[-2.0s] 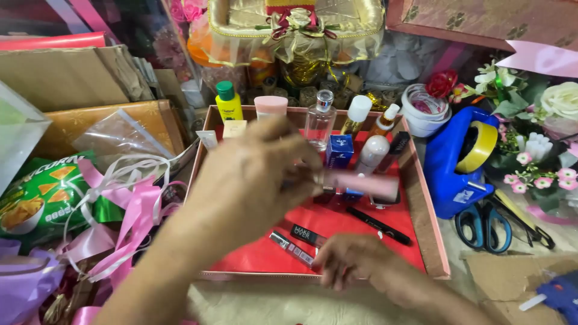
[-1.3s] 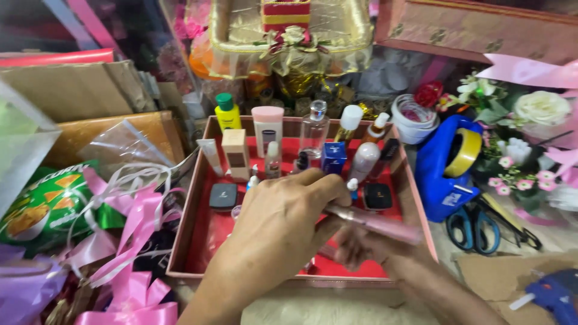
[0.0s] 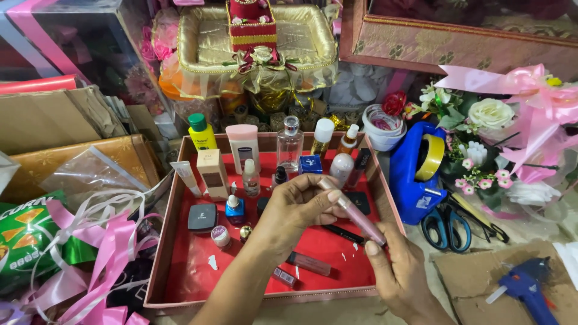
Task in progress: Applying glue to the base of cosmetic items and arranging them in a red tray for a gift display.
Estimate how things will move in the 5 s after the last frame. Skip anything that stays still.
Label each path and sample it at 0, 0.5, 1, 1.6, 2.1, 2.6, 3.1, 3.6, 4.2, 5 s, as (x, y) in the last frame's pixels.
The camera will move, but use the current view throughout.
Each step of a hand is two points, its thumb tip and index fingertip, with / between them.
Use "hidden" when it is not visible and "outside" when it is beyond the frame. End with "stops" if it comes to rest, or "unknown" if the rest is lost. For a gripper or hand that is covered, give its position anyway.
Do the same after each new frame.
pink lip gloss tube: (352, 211) (348, 214) (343, 216) (345, 217) (343, 212) (343, 215) (343, 211) (342, 215) stops
left hand: (337, 192)/(336, 185) (339, 197)/(332, 196) (335, 202)/(341, 180) (341, 200)/(348, 191) (334, 195)/(341, 182) (337, 198)/(342, 185) (337, 200)/(342, 181) (339, 201)/(339, 180) (337, 202)/(337, 184) (335, 205)/(339, 185)
right hand: (372, 244)/(366, 240) (369, 242)/(356, 251) (363, 249)/(351, 240) (352, 249)/(362, 235) (358, 245)/(354, 244) (353, 248)/(357, 242) (367, 241)/(354, 239) (356, 247)/(360, 237) (353, 249)/(361, 238) (441, 181)/(444, 204)

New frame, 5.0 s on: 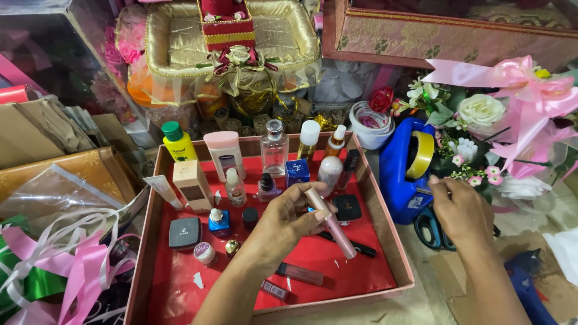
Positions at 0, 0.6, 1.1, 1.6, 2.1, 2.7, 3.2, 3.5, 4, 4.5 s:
pink lip gloss tube: (331, 223) (328, 221) (330, 221) (331, 221) (330, 222) (331, 223) (331, 221) (331, 222) (318, 210) (317, 210)
left hand: (325, 212)/(328, 189) (324, 211)/(326, 188) (326, 211)/(329, 187) (325, 211)/(329, 189) (326, 210)/(330, 189) (327, 212)/(330, 190) (325, 208)/(328, 187) (325, 209)/(331, 188) (311, 195)/(319, 174) (310, 199)/(318, 167)
right hand: (433, 177)/(436, 200) (426, 176)/(423, 184) (431, 200)/(427, 202) (421, 200)/(417, 213) (418, 198)/(418, 222) (421, 204)/(419, 221) (412, 222)/(405, 245) (357, 230)/(368, 253) (354, 220)/(363, 245) (351, 219)/(358, 244)

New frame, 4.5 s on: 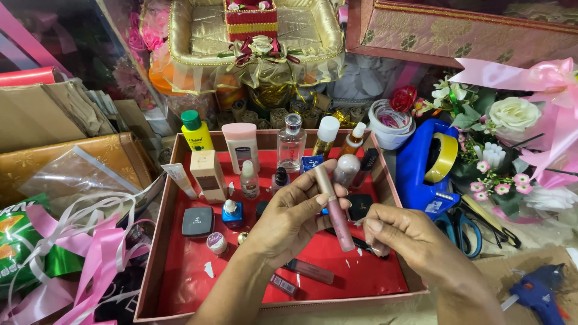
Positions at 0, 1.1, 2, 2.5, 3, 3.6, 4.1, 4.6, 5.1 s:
pink lip gloss tube: (334, 209) (335, 209) (342, 213) (341, 212) (335, 209) (333, 197) (342, 202) (346, 204) (350, 205)
left hand: (328, 197)/(337, 165) (328, 201)/(339, 165) (342, 209)/(352, 176) (342, 205)/(355, 175) (344, 205)/(348, 178) (341, 202)/(343, 170) (346, 208)/(352, 174) (347, 210)/(356, 176) (351, 214)/(360, 180)
right hand: (369, 220)/(374, 246) (359, 224)/(363, 248) (351, 215)/(357, 242) (348, 214)/(343, 241) (339, 215)/(336, 239) (337, 220)/(331, 231) (349, 226)/(352, 237) (346, 223)/(343, 234) (351, 224)/(358, 242)

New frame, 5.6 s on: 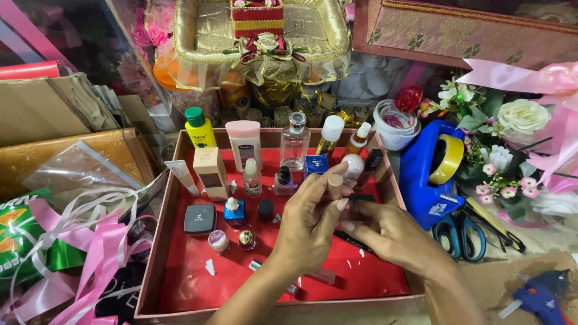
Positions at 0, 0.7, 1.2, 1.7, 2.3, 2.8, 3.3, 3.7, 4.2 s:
pink lip gloss tube: (335, 194) (338, 206) (327, 202) (328, 203) (314, 189) (323, 199) (311, 191) (329, 192) (391, 221)
left hand: (340, 200)/(345, 165) (349, 204)/(350, 173) (333, 190)/(334, 161) (333, 188)/(337, 164) (316, 175)/(320, 158) (323, 179)/(328, 162) (303, 170)/(311, 156) (320, 179)/(328, 162) (404, 219)/(402, 202)
right hand: (341, 223)/(337, 226) (344, 217)/(366, 215) (331, 246)/(354, 225) (349, 222)/(332, 206) (350, 228)/(312, 219) (343, 226)/(335, 183) (320, 231)/(323, 194) (349, 224)/(357, 229) (409, 258)/(399, 267)

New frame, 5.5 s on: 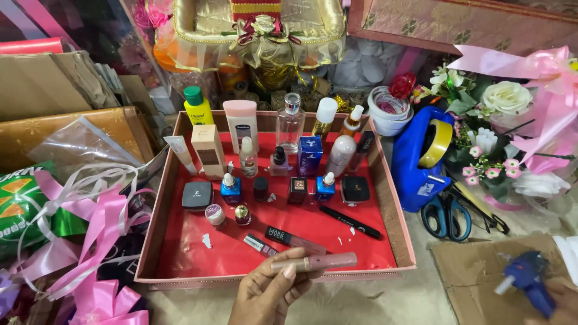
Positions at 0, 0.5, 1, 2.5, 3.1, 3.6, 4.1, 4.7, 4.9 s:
pink lip gloss tube: (314, 263) (317, 257) (311, 258) (311, 261) (310, 261) (309, 254) (298, 250) (320, 253) (326, 251)
blue hot glue gun: hidden (438, 298) (375, 298) (373, 295) (389, 293) hidden hidden (515, 275) (515, 275)
left hand: (292, 263)/(303, 248) (302, 272)/(305, 250) (299, 277)/(299, 251) (300, 283)/(299, 253) (299, 282)/(297, 252) (297, 273)/(294, 246) (286, 265)/(288, 248) (298, 244)/(311, 247) (308, 237)/(320, 251)

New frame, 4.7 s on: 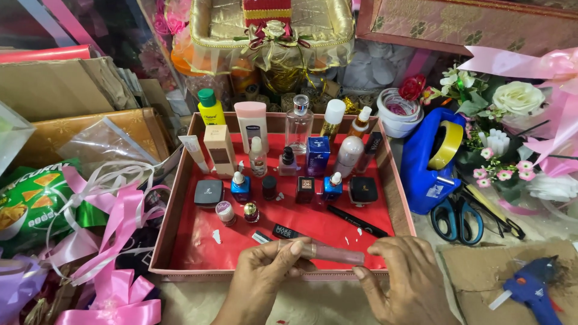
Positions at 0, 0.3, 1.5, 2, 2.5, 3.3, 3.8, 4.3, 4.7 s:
pink lip gloss tube: (323, 253) (329, 251) (334, 230) (340, 228) (343, 228) stops
left hand: (301, 243)/(315, 247) (311, 236)/(324, 250) (318, 219)/(318, 213) (322, 217)/(323, 214) (326, 218)/(326, 215) (327, 218)/(326, 217) (326, 218)/(326, 215) (323, 221)/(324, 216) (324, 241)/(318, 236)
right hand: (359, 268)/(372, 250) (361, 262)/(369, 255) (402, 231)/(396, 230) (402, 229)/(397, 230) (395, 236)/(390, 238) (376, 254)/(371, 243) (369, 257)/(366, 243) stops

